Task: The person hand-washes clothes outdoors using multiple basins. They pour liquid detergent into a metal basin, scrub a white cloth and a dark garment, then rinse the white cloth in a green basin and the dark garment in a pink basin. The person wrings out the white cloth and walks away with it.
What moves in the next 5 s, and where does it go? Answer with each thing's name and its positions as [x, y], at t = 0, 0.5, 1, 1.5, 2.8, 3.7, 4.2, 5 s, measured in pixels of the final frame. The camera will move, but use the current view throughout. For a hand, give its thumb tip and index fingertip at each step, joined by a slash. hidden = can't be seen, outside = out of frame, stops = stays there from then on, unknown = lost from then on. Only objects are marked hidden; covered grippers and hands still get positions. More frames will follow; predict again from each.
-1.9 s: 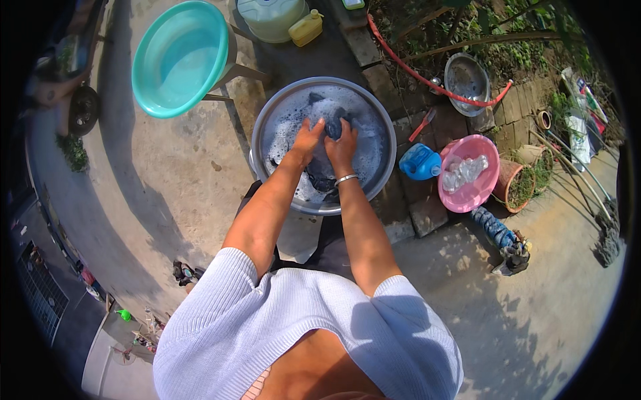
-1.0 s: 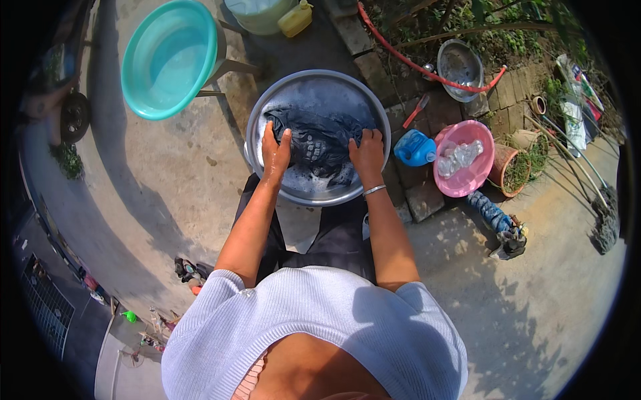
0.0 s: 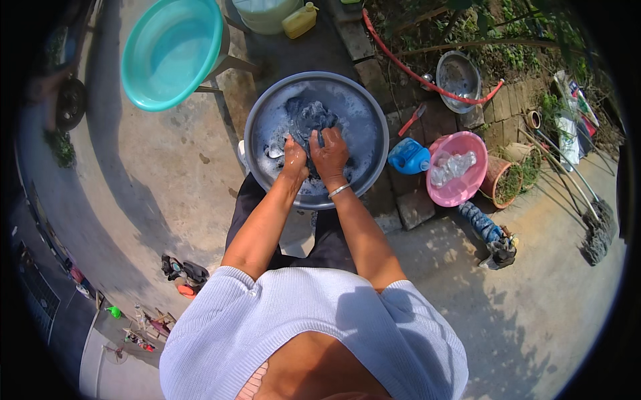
dark blue-gray garment: [311, 125] [314, 151] [310, 142] [320, 144] [314, 128] [312, 143] [308, 137] [315, 147]
left hand: [298, 127]/[310, 126] [307, 152]/[307, 131] [296, 120]/[316, 125] [304, 130]/[302, 126] [294, 127]/[306, 126] [303, 138]/[308, 136] [296, 130]/[308, 134] [310, 148]/[302, 136]
right hand: [311, 134]/[320, 138] [324, 129]/[328, 108] [300, 165]/[304, 152] [342, 127]/[347, 130] [310, 132]/[321, 136] [322, 124]/[329, 116] [308, 139]/[315, 140] [325, 127]/[328, 121]

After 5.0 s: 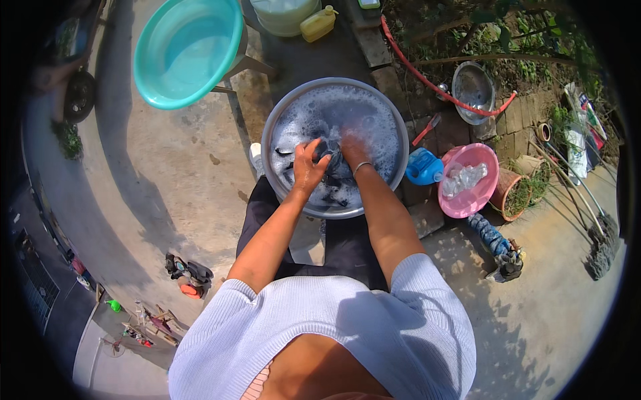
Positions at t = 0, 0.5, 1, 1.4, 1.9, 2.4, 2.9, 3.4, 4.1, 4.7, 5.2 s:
dark blue-gray garment: [330, 155] [328, 155] [342, 149] [325, 144] [327, 160] [337, 155] [340, 158] [338, 178] [340, 156] [324, 157] [327, 159]
left hand: [326, 157]/[319, 144] [312, 143]/[337, 142] [318, 160]/[301, 140] [320, 170]/[311, 151] [308, 144]/[334, 145] [312, 151]/[302, 148] [328, 151]/[330, 138] [333, 158]/[332, 149] [329, 151]/[331, 148] [319, 176]/[305, 155] [317, 132]/[337, 143]
right hand: [341, 135]/[344, 129] [311, 183]/[321, 184] [370, 159]/[382, 152] [347, 136]/[346, 125] [306, 194]/[318, 188] [369, 146]/[374, 150] [340, 152]/[345, 135] [347, 146]/[354, 135] [334, 162]/[345, 165] [332, 140]/[334, 118] [315, 185]/[323, 174]

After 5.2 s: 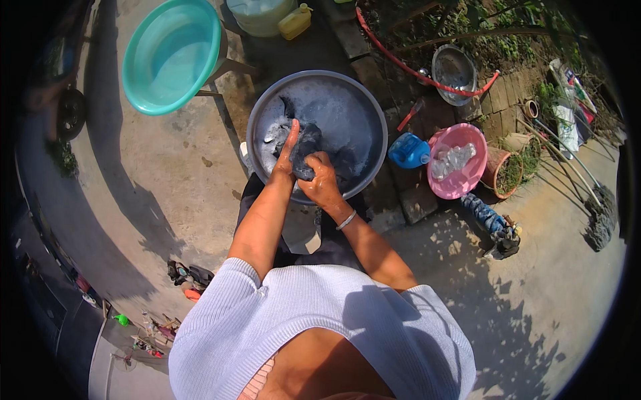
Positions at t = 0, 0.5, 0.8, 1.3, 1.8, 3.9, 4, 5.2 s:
dark blue-gray garment: [307, 148] [320, 143] [318, 141] [312, 138] [315, 142] [318, 190] [318, 191] [314, 171]
left hand: [296, 123]/[317, 132] [290, 129]/[294, 131] [305, 147]/[298, 127] [304, 129]/[307, 128] [306, 135]/[310, 138] [301, 154]/[338, 166] [297, 151]/[335, 164] [287, 146]/[312, 140]
right hand: [298, 174]/[304, 163] [342, 126]/[354, 124] [327, 134]/[341, 115] [312, 131]/[321, 126] [320, 129]/[329, 127] [351, 189]/[337, 160] [349, 191]/[337, 163] [296, 203]/[335, 160]

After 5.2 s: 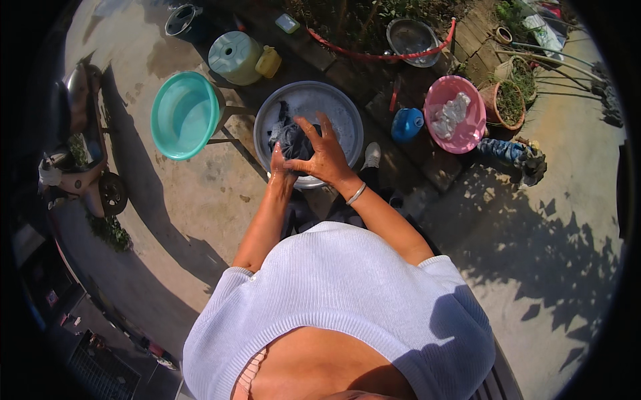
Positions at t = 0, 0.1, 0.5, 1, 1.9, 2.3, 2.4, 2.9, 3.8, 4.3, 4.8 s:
dark blue-gray garment: [295, 143] [296, 142] [301, 144] [308, 158] [300, 153] [304, 160] [302, 156] [276, 157] [287, 140] [446, 138] [439, 120]
black garment: [282, 114] [282, 114] [282, 114] [282, 114] [282, 114] [282, 114] [282, 114] [282, 114] [282, 114] [279, 142] [282, 149]
left hand: [278, 137]/[293, 128] [279, 137]/[292, 129] [284, 138]/[289, 134] [276, 131]/[291, 131] [283, 138]/[291, 135] [284, 132]/[295, 138] [270, 135]/[289, 131] [255, 144]/[274, 137] [267, 120]/[279, 117] [288, 153]/[278, 156] [297, 151]/[285, 155]
right hand: [283, 162]/[295, 123] [286, 162]/[296, 127] [299, 145]/[303, 134] [305, 130]/[297, 124] [281, 160]/[291, 132] [291, 144]/[299, 131] [290, 145]/[299, 130] [273, 175]/[281, 144] [315, 115]/[304, 122] [456, 129]/[458, 137] [461, 121]/[458, 122]

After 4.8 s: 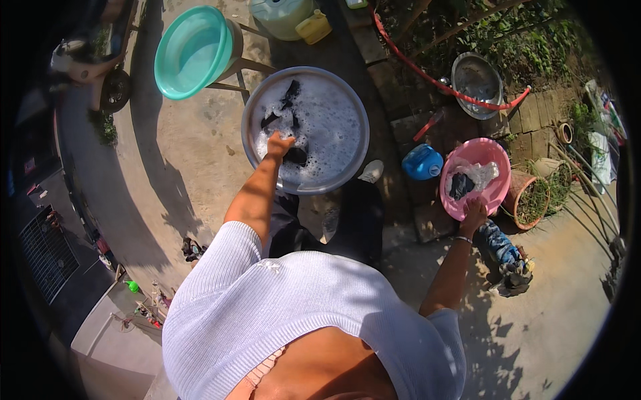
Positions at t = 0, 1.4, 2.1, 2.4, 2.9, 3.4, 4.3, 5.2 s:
black garment: [283, 125] [311, 123] [314, 127] [307, 122] [307, 132] [300, 135] [304, 143] [316, 137]
left hand: [297, 135]/[284, 131] [290, 140]/[294, 145] [308, 122]/[315, 126] [299, 134]/[309, 137] [295, 141]/[286, 133] [294, 120]/[306, 126] [301, 143]/[296, 138] [306, 134]/[307, 132]
right hand: [480, 202]/[476, 199] [334, 115]/[340, 119] [299, 149]/[307, 141] [289, 131]/[301, 135] [315, 122]/[343, 111] [285, 147]/[289, 140] [313, 133]/[341, 126] [313, 121]/[326, 128]

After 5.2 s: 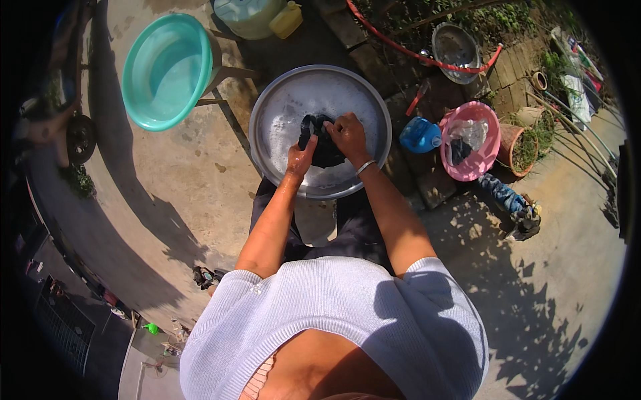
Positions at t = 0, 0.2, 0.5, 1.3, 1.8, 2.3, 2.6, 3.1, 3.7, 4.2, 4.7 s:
black garment: [322, 140] [317, 141] [314, 157] [325, 140] [315, 139] [298, 155] [304, 164] [296, 171] [319, 179] [308, 189] [323, 167]
left hand: [315, 139]/[311, 136] [311, 148]/[297, 139] [293, 136]/[310, 139] [309, 150]/[300, 144] [301, 138]/[296, 139] [286, 140]/[303, 141] [279, 130]/[296, 132] [279, 145]/[300, 141] [302, 154]/[303, 152] [277, 154]/[326, 156] [309, 159]/[309, 163]
right hand: [323, 125]/[337, 129] [323, 124]/[338, 115] [308, 154]/[308, 145] [335, 142]/[339, 126] [320, 141]/[325, 125] [294, 163]/[306, 150] [304, 154]/[299, 155] [282, 207]/[304, 190] [309, 169]/[314, 163] [303, 207]/[311, 190] [321, 170]/[325, 176]

